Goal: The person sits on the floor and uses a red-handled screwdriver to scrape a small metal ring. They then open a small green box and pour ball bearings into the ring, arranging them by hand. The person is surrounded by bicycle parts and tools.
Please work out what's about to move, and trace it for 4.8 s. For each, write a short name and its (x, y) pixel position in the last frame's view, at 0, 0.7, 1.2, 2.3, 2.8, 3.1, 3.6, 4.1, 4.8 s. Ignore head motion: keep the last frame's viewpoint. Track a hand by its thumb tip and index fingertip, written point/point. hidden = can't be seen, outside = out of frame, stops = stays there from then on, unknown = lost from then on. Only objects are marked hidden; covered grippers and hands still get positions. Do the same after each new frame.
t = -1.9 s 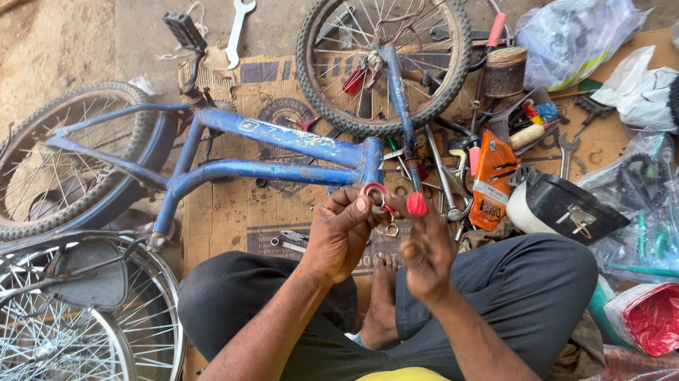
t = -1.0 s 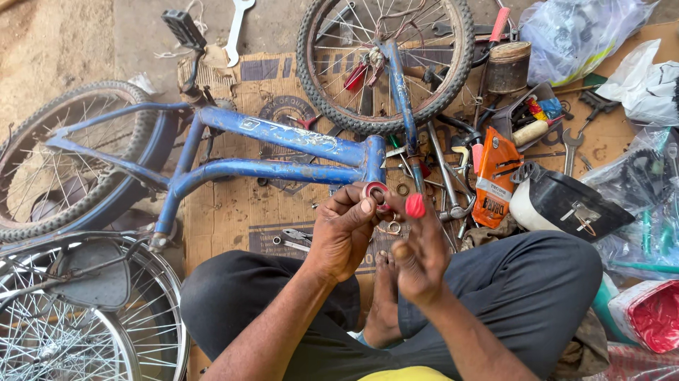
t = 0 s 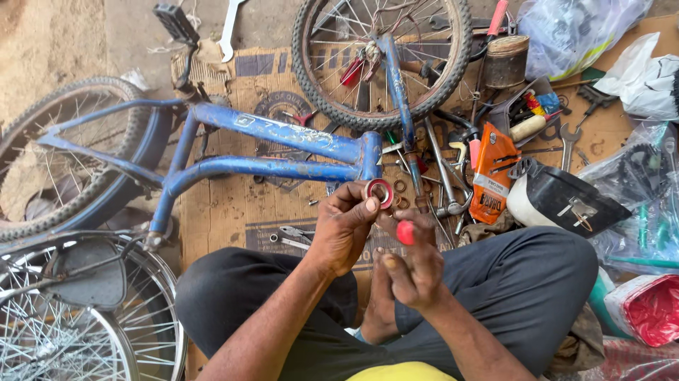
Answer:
small metal bearing ring: (379, 194) (407, 181) (400, 182) (412, 178) (381, 195) hidden hidden hidden hidden
small metal bearing ring: hidden hidden hidden hidden (393, 214) (401, 196) (429, 196) (427, 197) (423, 197)
left hand: (373, 199)/(373, 191) (387, 216)/(387, 220) (379, 219)/(379, 214) (384, 222)/(385, 214) (401, 212)/(391, 208) (405, 185)/(405, 196) (413, 180)/(426, 191) (404, 175)/(424, 195) (403, 182)/(419, 190)
right hand: (388, 248)/(405, 211) (398, 190)/(430, 148) (394, 189)/(429, 153) (404, 185)/(439, 151) (382, 191)/(394, 162) (404, 170)/(405, 155) (441, 246)/(488, 186) (439, 244)/(456, 182) (477, 258)/(479, 190)

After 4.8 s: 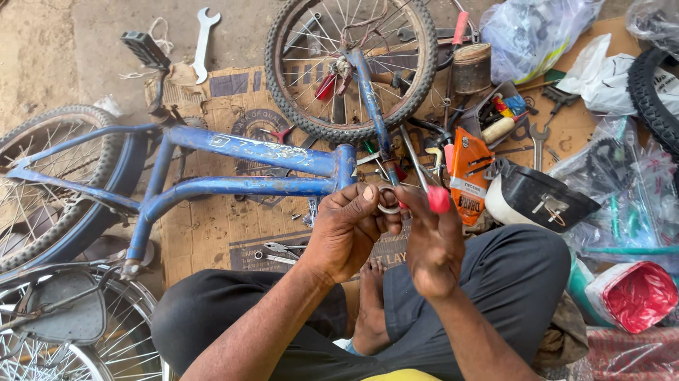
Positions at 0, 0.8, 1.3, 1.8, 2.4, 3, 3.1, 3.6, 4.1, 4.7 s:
left hand: (367, 189)/(384, 195) (372, 197)/(379, 198) (365, 188)/(381, 195) (380, 203)/(378, 197) (370, 193)/(382, 200) (367, 188)/(383, 199) (368, 188)/(383, 199) (372, 196)/(376, 198) (370, 194)/(380, 201) (376, 195)/(381, 198)
right hand: (442, 257)/(439, 190) (428, 248)/(431, 182) (396, 265)/(412, 190) (421, 265)/(436, 196) (431, 256)/(435, 190) (396, 256)/(424, 192) (395, 258)/(418, 192) (404, 269)/(424, 204) (411, 260)/(423, 197) (444, 252)/(446, 205)

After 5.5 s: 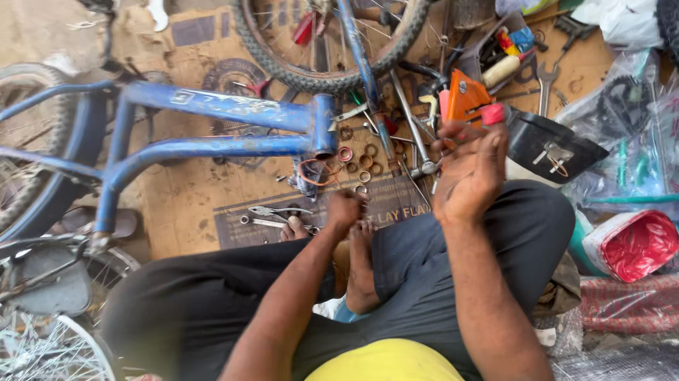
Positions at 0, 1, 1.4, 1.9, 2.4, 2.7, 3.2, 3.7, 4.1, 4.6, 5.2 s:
small metal bearing ring: hidden hidden hidden hidden (370, 184) (350, 173) (336, 160) (352, 167) (358, 169) (356, 170) (363, 190)
small metal bearing ring: hidden hidden hidden hidden (367, 167) (382, 161) (373, 205) (369, 206) (374, 209) (402, 201) (384, 211)
left hand: (364, 195)/(364, 197) (354, 192)/(356, 183) (357, 196)/(356, 192) (377, 193)/(369, 191) (370, 185)/(373, 169) (354, 178)/(346, 175) (315, 152)/(336, 162) (334, 158)/(348, 170) (338, 161)/(348, 174) (341, 166)/(355, 173) (337, 168)/(360, 189)
right hand: (505, 134)/(491, 107) (491, 137)/(481, 109) (483, 137)/(475, 112) (485, 128)/(479, 110) (416, 139)/(377, 125) (431, 134)/(395, 113) (407, 207)/(411, 124) (385, 221)/(409, 134) (387, 225)/(406, 142) (417, 222)/(432, 148) (404, 238)/(387, 162)

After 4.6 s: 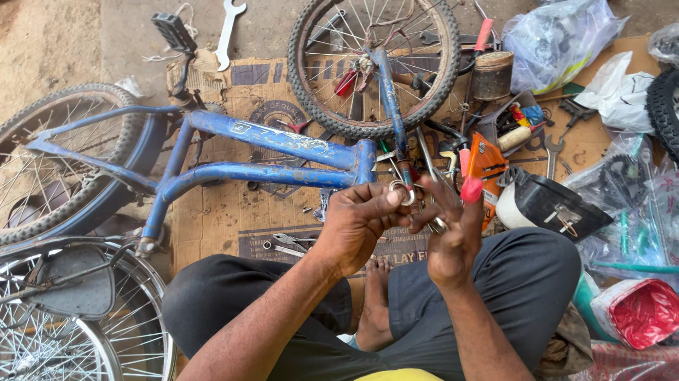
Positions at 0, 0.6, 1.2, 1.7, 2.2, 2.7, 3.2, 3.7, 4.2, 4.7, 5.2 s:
small metal bearing ring: (401, 194) (407, 210) (404, 208) (398, 203) stops
small metal bearing ring: (437, 224) (424, 228) (432, 226) (417, 227) (426, 223) (436, 227) (423, 231) (428, 221) (421, 240) (424, 249) (428, 270)
left hand: (390, 188)/(399, 197) (387, 189)/(404, 209) (384, 187)/(400, 207) (377, 186)/(393, 204) (375, 187)/(397, 205) (379, 187)/(397, 204) (377, 190)/(394, 206) (379, 193)/(395, 202) (378, 189)/(394, 206) (379, 196)/(389, 203) (388, 200)/(390, 202)
right hand: (450, 243)/(466, 183) (441, 252)/(429, 189) (463, 250)/(445, 190) (421, 255)/(433, 193) (434, 244)/(420, 188) (465, 251)/(442, 190) (433, 259)/(440, 195) (454, 243)/(441, 185) (418, 256)/(431, 199) (420, 262)/(429, 207) (421, 281)/(437, 241)

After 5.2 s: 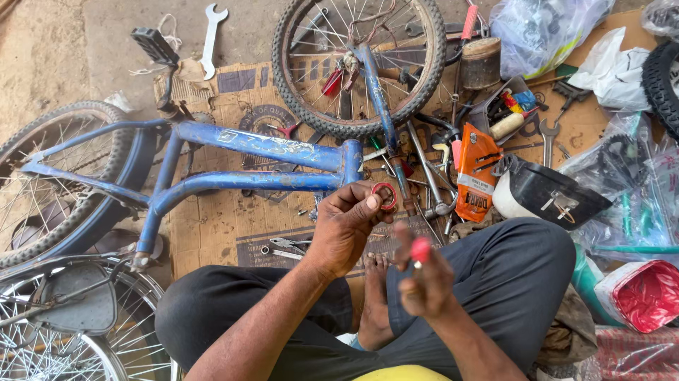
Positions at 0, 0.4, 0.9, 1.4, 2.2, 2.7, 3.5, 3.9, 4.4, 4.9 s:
small metal bearing ring: (418, 265) (448, 190) (431, 185) (404, 192) hidden hidden hidden hidden hidden hidden
red-handled screwdriver: (332, 84) (332, 84) (332, 84) (332, 84) (332, 84) (332, 84) (332, 84) (326, 70) (294, 91) (320, 27)
bicycle front wheel with blue fork: (358, 61) (358, 61) (358, 61) (358, 61) (358, 61) (358, 61) (370, 45) (358, 38) (360, 37) (405, 21)
left hand: (374, 197)/(377, 198) (386, 236)/(380, 239) (370, 218)/(368, 222) (397, 200)/(388, 184) (276, 121)/(281, 134) (270, 89)/(267, 102) (314, 95)/(311, 95) (316, 96)/(311, 92) (289, 116)/(283, 117) (265, 45)/(262, 43)
right hand: (412, 276)/(424, 234) (427, 174)/(457, 140) (440, 171)/(451, 150) (415, 188)/(429, 147) (373, 137)/(389, 95) (307, 86)/(284, 65) (362, 57)/(347, 33) (378, 3)/outside (385, 64)/(381, 19) (356, 85)/(371, 6)

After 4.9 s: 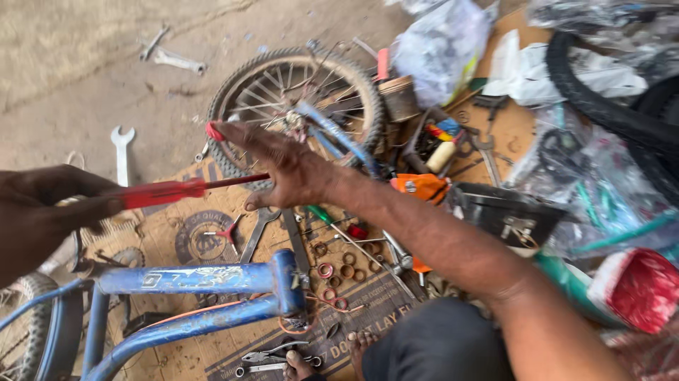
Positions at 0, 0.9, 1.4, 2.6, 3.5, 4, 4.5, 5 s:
small metal bearing ring: hidden hidden (340, 260) (308, 317) (307, 317) (300, 322) (308, 327) (307, 337)
red-handled screwdriver: (159, 194) outside outside outside outside hidden hidden hidden
left hand: (118, 201)/(115, 196) (278, 341)/(271, 312) (323, 253)/(339, 249) (274, 320)/(302, 312) (271, 317)/(303, 314) (284, 334)/(297, 321) (275, 328)/(301, 322) (285, 348)/(302, 333)
right hand: (253, 199)/(224, 124) outside (452, 293)/(451, 174) (428, 366)/(344, 312) outside/(332, 294) outside/(366, 321) outside/(332, 324) outside/(354, 299)

